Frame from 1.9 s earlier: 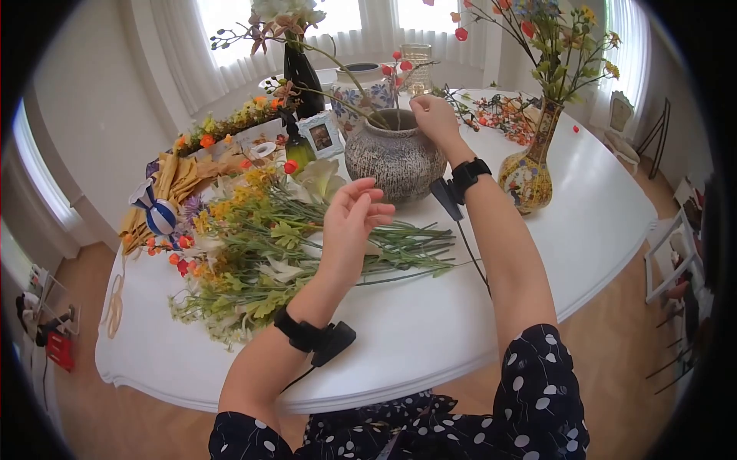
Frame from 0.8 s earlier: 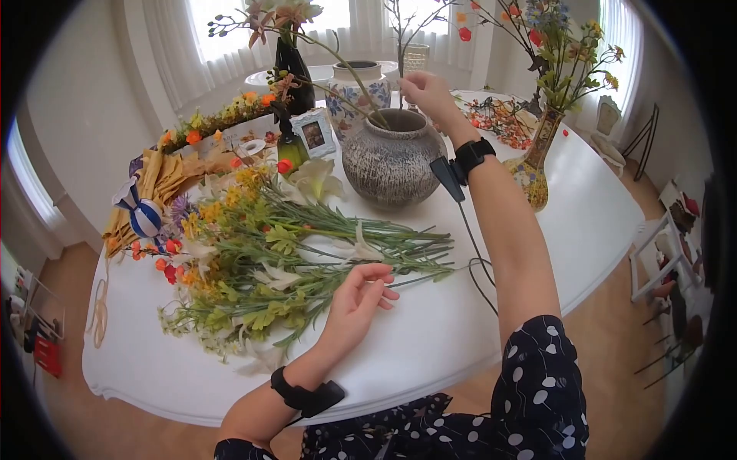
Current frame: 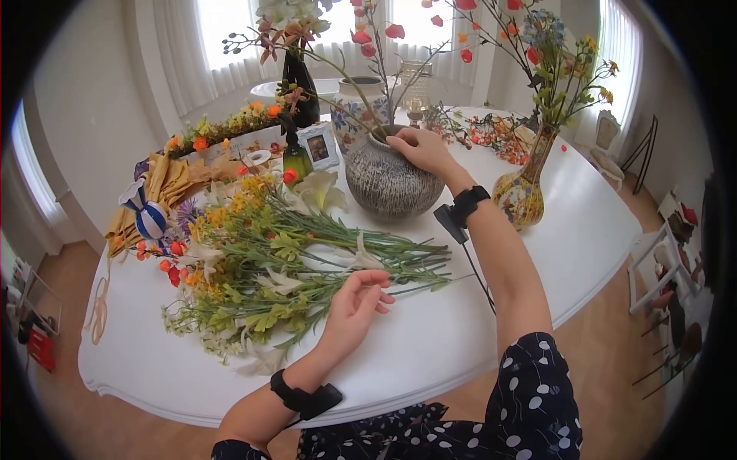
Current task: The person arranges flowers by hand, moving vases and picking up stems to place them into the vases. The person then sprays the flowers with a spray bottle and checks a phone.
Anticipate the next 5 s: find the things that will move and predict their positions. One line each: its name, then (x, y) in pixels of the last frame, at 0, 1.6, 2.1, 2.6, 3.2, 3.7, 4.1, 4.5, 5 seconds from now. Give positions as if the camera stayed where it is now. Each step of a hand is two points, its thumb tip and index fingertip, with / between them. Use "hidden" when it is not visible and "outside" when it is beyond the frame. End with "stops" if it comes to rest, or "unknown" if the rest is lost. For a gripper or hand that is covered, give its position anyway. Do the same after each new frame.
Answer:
red blossom branch: (381, 52) (371, 55) (332, 57) (333, 60) (368, 112) stops
white daisy stem with green leaves: (271, 306) (271, 306) (271, 306) (271, 306) (271, 306) (266, 312) (263, 309) (262, 305) (274, 244)
right hand: (393, 142)/(396, 143) (401, 140)/(406, 131) (382, 141)/(383, 130) (386, 145)/(388, 133) (359, 290)/(350, 273) (361, 287)/(362, 280) (358, 297)/(357, 286) (363, 287)/(362, 282) (372, 265)/(370, 259)

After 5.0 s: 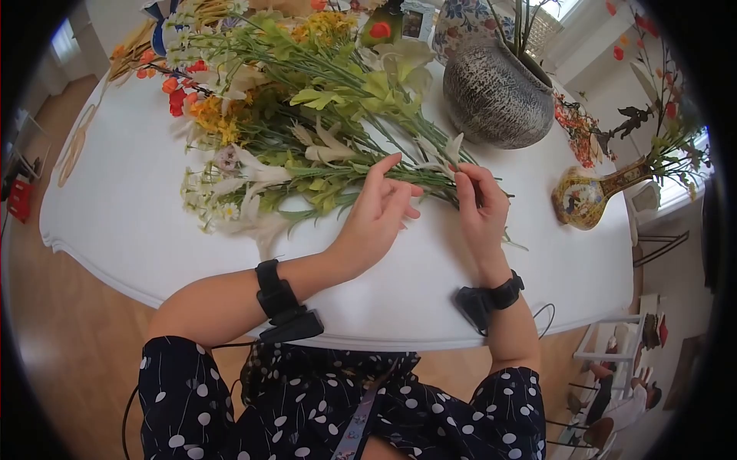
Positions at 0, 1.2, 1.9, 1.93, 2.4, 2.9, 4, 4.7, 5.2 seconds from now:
white daisy stem with green leaves: (340, 92) (334, 163) (256, 127) (254, 125) (248, 87) (172, 14) hidden outside hidden
left hand: (405, 187)/(397, 157) (420, 189)/(432, 178) (409, 185)/(423, 187) (409, 184)/(423, 185) (398, 162)/(412, 169) (336, 79)/(356, 97) unknown
right hand: (458, 177)/(458, 168) (450, 198)/(451, 186) (432, 209)/(427, 190) (432, 209)/(427, 190) (434, 204)/(424, 195) (436, 202)/(425, 199) (409, 216)/(408, 216) (407, 209)/(402, 214) (406, 211)/(405, 209)

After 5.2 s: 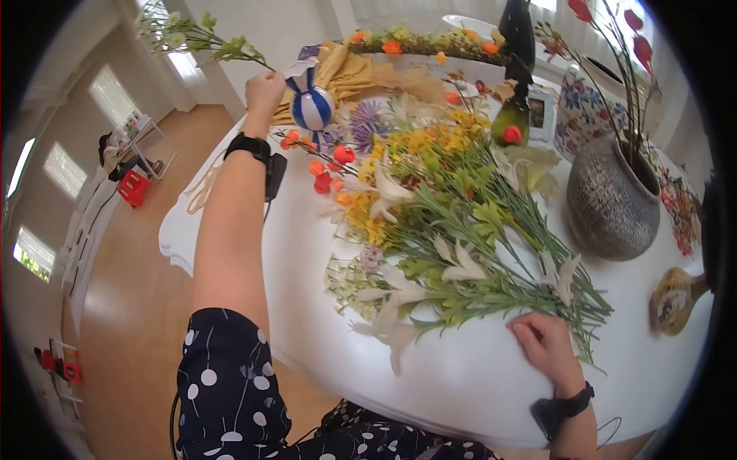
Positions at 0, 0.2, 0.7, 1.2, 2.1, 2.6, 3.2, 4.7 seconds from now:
long leafy white lily stem: (455, 287) (455, 287) (455, 287) (455, 287) (455, 287) (455, 287) (455, 287) (523, 275)
short single white lily: (561, 278) (561, 278) (561, 278) (561, 278) (568, 282) (604, 251) (603, 250) (644, 259)
left hand: (279, 72)/(277, 77) (276, 66)/(268, 65) (504, 302)/(522, 290) (519, 295)/(537, 293) (511, 284)/(523, 284) (509, 283)/(522, 280) (527, 345)/(536, 326) (530, 355)/(524, 317)
right hand: (517, 327)/(517, 325) (519, 329)/(518, 327) (538, 332)/(538, 325) (551, 325)/(559, 307) (576, 319)/(593, 301) (617, 296)/(622, 288) (615, 298)/(618, 290) (642, 307)/(654, 299)

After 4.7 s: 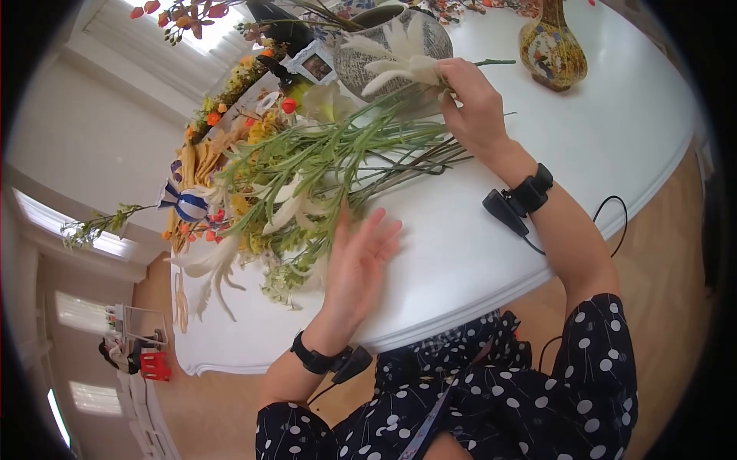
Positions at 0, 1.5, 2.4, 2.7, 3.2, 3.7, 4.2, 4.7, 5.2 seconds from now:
long leafy white lily stem: (309, 184) outside outside outside stops
short single white lily: (405, 63) (391, 81) (373, 112) (373, 120) (379, 116) (388, 161) (386, 142) (380, 154) (393, 115)
yellow daisy stem with green leaves: hidden hidden hidden hidden (283, 208) (283, 208) (276, 218) (244, 199) (218, 214)
left hand: (367, 223)/(359, 203) outside (386, 7)/outside (363, 17)/outside (329, 178)/(326, 169) (358, 228)/(347, 207) (344, 218)/(343, 207) (296, 183)/(307, 169) (227, 203)/(237, 194)
right hand: (444, 88)/(434, 71) (419, 108)/(419, 99) (412, 134)/(407, 118) (410, 139)/(403, 123) (416, 129)/(406, 117) (416, 163)/(406, 155) (415, 153)/(397, 144) (408, 154)/(382, 146) (413, 134)/(401, 119)

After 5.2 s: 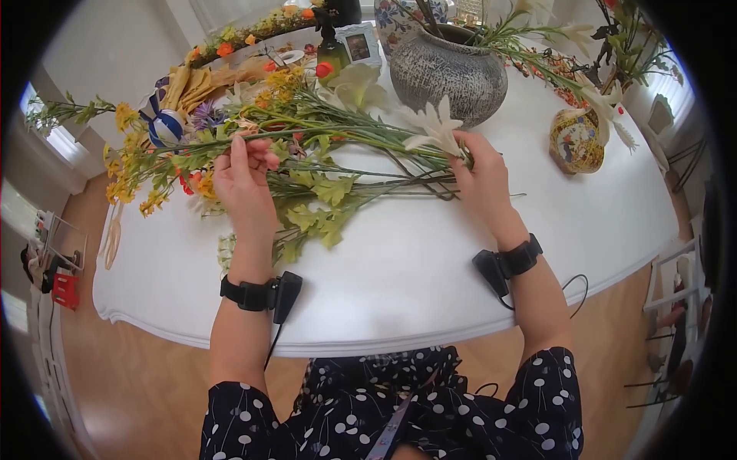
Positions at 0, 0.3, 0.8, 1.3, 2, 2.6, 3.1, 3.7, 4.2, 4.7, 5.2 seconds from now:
short single white lily: (438, 131) (430, 143) (418, 159) (419, 159) (418, 160) (419, 160) (419, 159) (420, 160) (419, 159) (425, 170) (416, 157)
yellow daisy stem with green leaves: (213, 149) (176, 158) (148, 139) (155, 70) (171, 58) (132, 95) hidden outside outside (401, 15) (401, 15)
left hand: (234, 141)/(248, 136) (198, 143)/(209, 144) (163, 111)/(188, 112) (219, 12)/(243, 19) (252, 6)/(264, 9) (195, 32)/(206, 35) unknown
right hand: (454, 158)/(450, 140) (449, 165)/(452, 152) (428, 188)/(438, 165) (431, 190)/(439, 167) (431, 191)/(439, 169) (430, 193)/(438, 171) (430, 193)/(439, 172) (430, 196)/(440, 174) (429, 198)/(438, 176) (432, 197)/(441, 177) (435, 184)/(439, 169)

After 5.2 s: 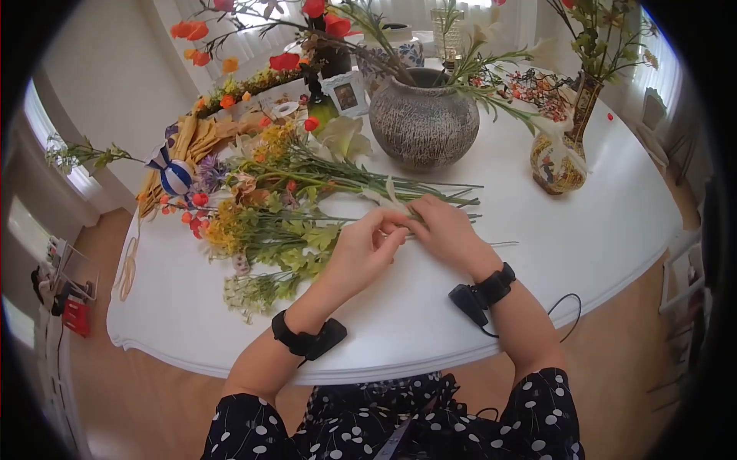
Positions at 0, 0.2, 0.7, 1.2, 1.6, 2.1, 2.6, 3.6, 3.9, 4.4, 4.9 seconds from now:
short single white lily: (391, 201) (403, 179) (386, 198) (383, 197) (388, 193) (380, 202) (401, 170) (406, 172) (399, 168) (399, 171) (399, 176)
white daisy stem with green leaves: (305, 259) (305, 259) (305, 259) (316, 259) (283, 230) (286, 232) (272, 230) outside outside outside outside
left hand: (401, 233)/(402, 221) (402, 254)/(403, 243) (378, 242)/(385, 242) (354, 235)/(367, 235) (337, 228)/(351, 216) (340, 224)/(348, 215) (323, 216)/(332, 207) outside outside outside outside
right hand: (410, 225)/(414, 210) (416, 206)/(420, 196) (403, 221)/(401, 211) (405, 218)/(398, 205) (411, 212)/(399, 203) (407, 222)/(395, 209) (416, 196)/(413, 181) (419, 197)/(422, 182) (420, 199)/(424, 182) stops

